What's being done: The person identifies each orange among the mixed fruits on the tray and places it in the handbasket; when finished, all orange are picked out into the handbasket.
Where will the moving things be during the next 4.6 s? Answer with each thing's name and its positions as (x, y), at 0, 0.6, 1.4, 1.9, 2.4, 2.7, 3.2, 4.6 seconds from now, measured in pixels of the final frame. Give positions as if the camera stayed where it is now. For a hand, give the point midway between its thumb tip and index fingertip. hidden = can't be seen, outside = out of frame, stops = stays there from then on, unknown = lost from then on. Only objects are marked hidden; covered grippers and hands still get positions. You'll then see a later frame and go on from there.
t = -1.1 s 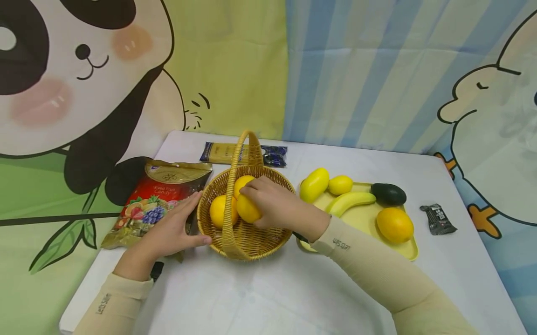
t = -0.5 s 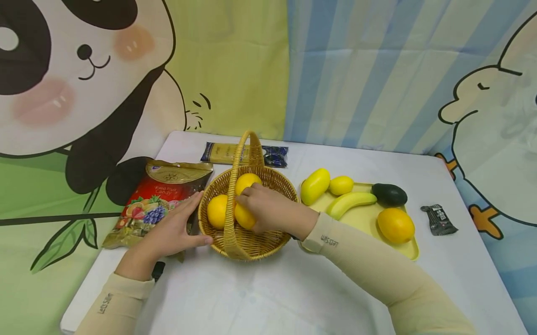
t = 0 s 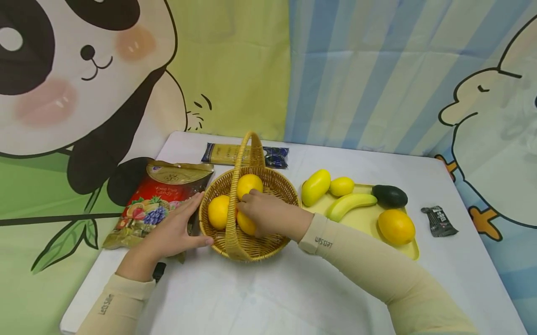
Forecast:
right hand: (243, 220) (243, 221) (250, 210) (258, 199) (276, 193) (289, 192) (313, 191) (377, 202)

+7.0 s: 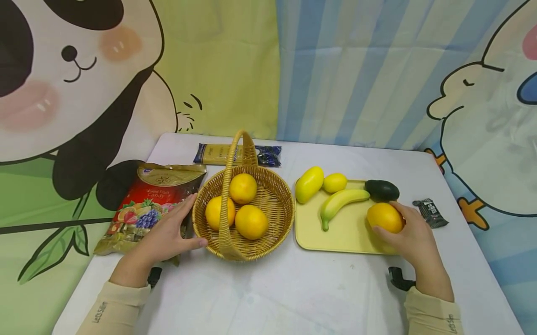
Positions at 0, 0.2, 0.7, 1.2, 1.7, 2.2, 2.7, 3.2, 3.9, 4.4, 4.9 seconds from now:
orange: (385, 220) (383, 216) (373, 206) (360, 195) (343, 184) (321, 177) (298, 175) (267, 179) (241, 186) (234, 193) (233, 197)
right hand: (382, 215) (380, 212) (370, 202) (356, 191) (340, 181) (316, 175) (292, 174) (261, 179) (234, 186) (230, 197) (230, 204)

